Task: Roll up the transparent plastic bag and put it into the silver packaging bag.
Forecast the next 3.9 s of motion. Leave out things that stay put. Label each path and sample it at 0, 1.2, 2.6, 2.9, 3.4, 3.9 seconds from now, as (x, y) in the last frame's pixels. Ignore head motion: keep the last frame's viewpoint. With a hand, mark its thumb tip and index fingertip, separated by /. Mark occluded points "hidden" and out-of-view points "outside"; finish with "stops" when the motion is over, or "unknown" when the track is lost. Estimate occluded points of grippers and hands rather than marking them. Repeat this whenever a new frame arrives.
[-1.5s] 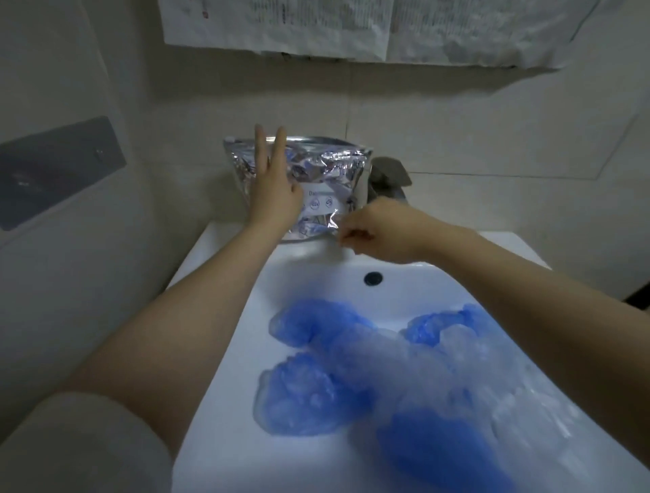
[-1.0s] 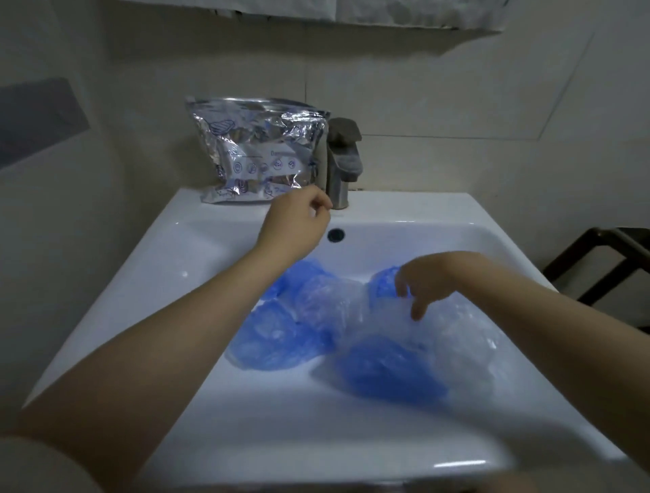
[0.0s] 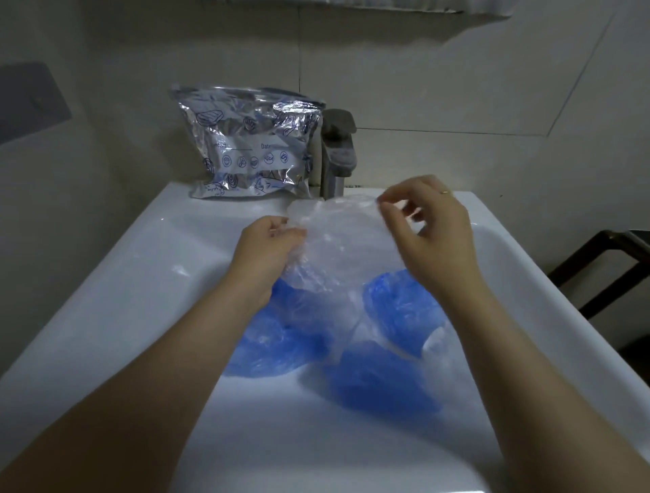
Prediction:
transparent plastic bag: (340, 242) (339, 281) (349, 250) (336, 255) (360, 248) (468, 130)
left hand: (306, 231)/(303, 226) (313, 260)/(310, 264) (261, 214)/(266, 207) (287, 202)/(303, 181) (297, 244)/(316, 210) (321, 178)/(366, 198)
right hand: (382, 200)/(377, 201) (369, 244)/(369, 265) (443, 202)/(436, 213) (372, 268)/(383, 275) (446, 211)/(434, 213) (379, 217)/(369, 178)

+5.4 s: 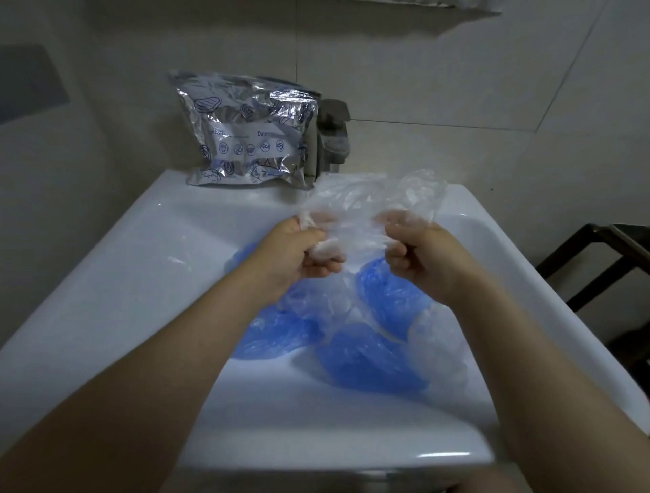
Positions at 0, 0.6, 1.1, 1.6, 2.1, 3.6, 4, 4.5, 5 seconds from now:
transparent plastic bag: (368, 208) (359, 209) (366, 199) (358, 197) (365, 214) (358, 255) stops
left hand: (327, 235)/(339, 225) (334, 222)/(336, 224) (327, 227)/(337, 220) (315, 218)/(323, 205) (326, 227)/(325, 226) (325, 241)/(333, 219) (327, 250)/(338, 235) (316, 237)/(324, 233) (316, 240)/(336, 242)
right hand: (384, 230)/(374, 223) (373, 224)/(359, 225) (392, 223)/(389, 214) (400, 210)/(376, 211) (387, 224)/(389, 221) (397, 245)/(388, 230) (399, 231)/(397, 231) (395, 230)/(391, 227) (413, 241)/(395, 237)

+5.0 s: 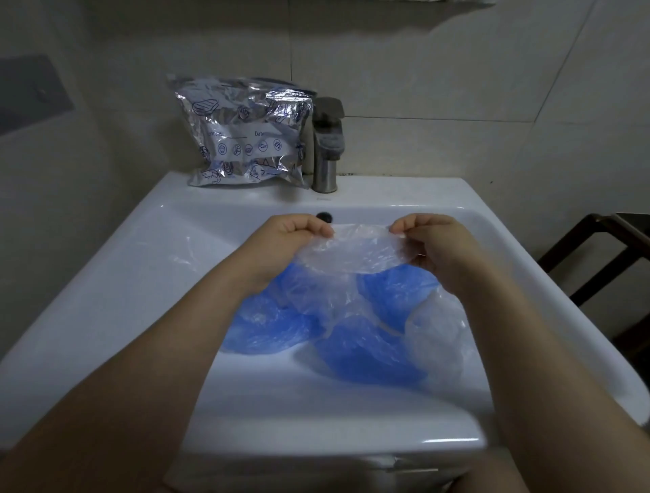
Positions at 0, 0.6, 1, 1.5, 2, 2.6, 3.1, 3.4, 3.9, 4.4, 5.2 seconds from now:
transparent plastic bag: (355, 247) (357, 242) (359, 240) (351, 246) (353, 237) (356, 238) (347, 245) (349, 231) (351, 238) (319, 233) (309, 220)
left hand: (313, 236)/(332, 237) (327, 246)/(334, 228) (318, 230)/(325, 225) (312, 238)/(325, 248) (333, 253)/(336, 230) (331, 237)/(341, 214) (341, 233)/(328, 249) (333, 248)/(325, 232) (328, 242)/(329, 240) (295, 217)/(287, 182) (327, 230)/(334, 231)
right hand: (409, 234)/(390, 230) (391, 239)/(386, 228) (401, 234)/(394, 238) (393, 231)/(380, 241) (376, 240)/(375, 231) (385, 234)/(388, 236) (366, 232)/(365, 246) (368, 241)/(364, 234) (372, 239)/(378, 243) (359, 255)/(358, 268) (345, 252)/(344, 247)

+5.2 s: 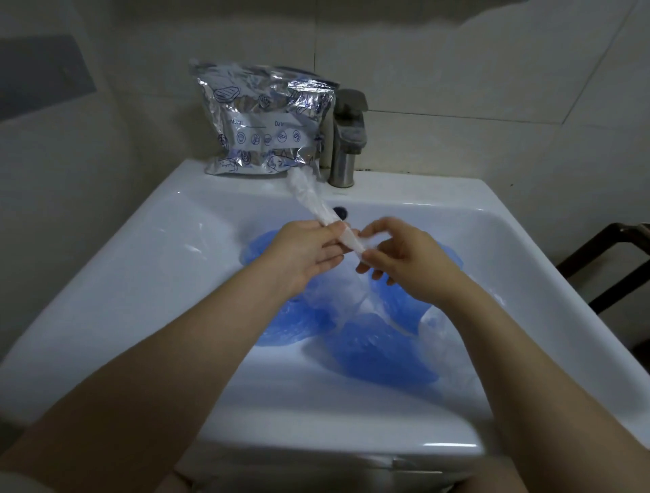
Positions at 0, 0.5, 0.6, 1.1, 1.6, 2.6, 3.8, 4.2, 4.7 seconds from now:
transparent plastic bag: (327, 213) (327, 216) (330, 216) (343, 217) (347, 216) (365, 234) (370, 267) (359, 238) (349, 233)
left hand: (344, 225)/(351, 226) (345, 232)/(351, 231) (353, 239)/(358, 238) (364, 239)/(369, 242) (356, 231)/(368, 235) (362, 261)/(368, 258) (360, 278)/(390, 267) (354, 241)/(368, 218) (352, 228)/(356, 231)
right hand: (362, 248)/(361, 243) (362, 254)/(353, 261) (358, 251)/(359, 265) (357, 245)/(371, 242) (357, 249)/(356, 245) (386, 239)/(388, 206) (375, 242)/(382, 237) (351, 255)/(351, 230) (351, 250)/(344, 247)

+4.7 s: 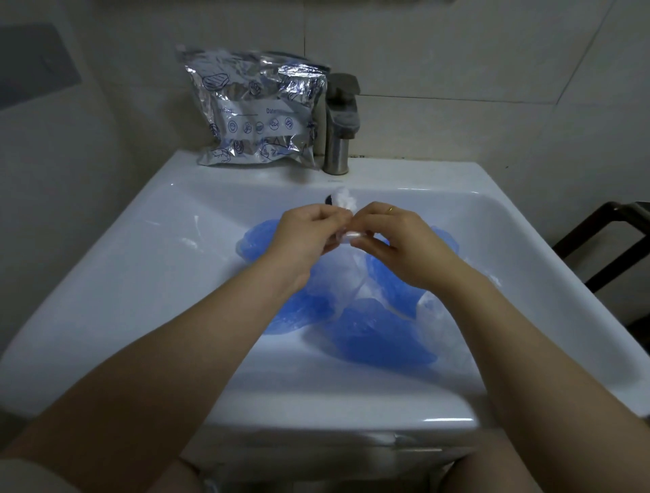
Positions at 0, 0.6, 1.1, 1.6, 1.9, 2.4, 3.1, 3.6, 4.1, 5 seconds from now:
transparent plastic bag: (345, 219) (355, 219) (354, 213) (360, 211) (370, 213) (357, 187) (278, 14) (278, 72) hidden hidden
left hand: (348, 213)/(352, 216) (354, 215)/(361, 218) (351, 214)/(365, 213) (352, 214)/(362, 202) (371, 219)/(367, 208) (357, 181)/(357, 148) (250, 72)/(257, 53) (261, 71)/(258, 74) (248, 68)/(255, 66) (252, 75)/(253, 77)
right hand: (347, 235)/(340, 233) (356, 221)/(365, 222) (358, 215)/(350, 208) (362, 203)/(364, 209) (368, 211)/(368, 196) (356, 181)/(349, 180) (278, 21)/(275, 11) (275, 67)/(286, 78) (293, 59)/(284, 61) (268, 101)/(276, 96)

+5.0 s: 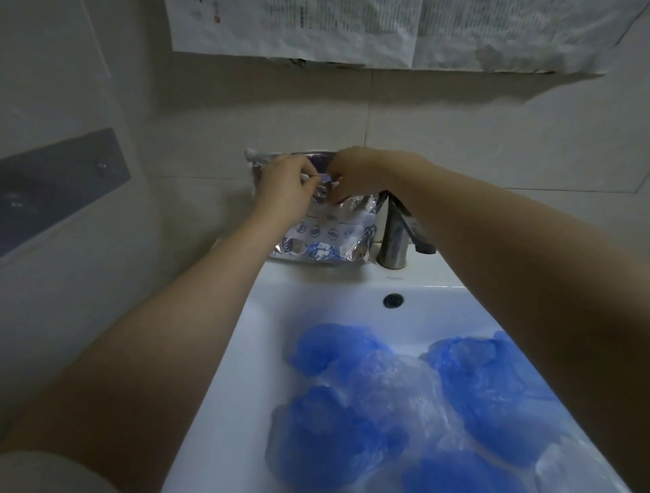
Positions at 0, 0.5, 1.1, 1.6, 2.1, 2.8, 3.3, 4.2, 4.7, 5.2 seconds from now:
transparent plastic bag: (398, 398) (398, 398) (390, 397) (422, 328) (415, 339) (439, 352) (408, 324) (433, 335) (419, 315) (434, 333)
left hand: (312, 173)/(312, 174) (306, 240)/(301, 208) (334, 269)/(334, 249) (413, 320)/(392, 286) (377, 303)/(381, 329) (432, 346)/(406, 280) (390, 308)/(392, 326) (407, 344)/(379, 342) (371, 309)/(384, 298) (343, 287)/(356, 318)
right hand: (326, 197)/(333, 189) (351, 169)/(347, 158) (374, 398)/(386, 348) (452, 306)/(454, 319) (446, 342)/(443, 309) (468, 328)/(461, 338) (423, 388)/(395, 332) (477, 321)/(476, 318) (481, 309)/(473, 305) (556, 287)/(515, 311)

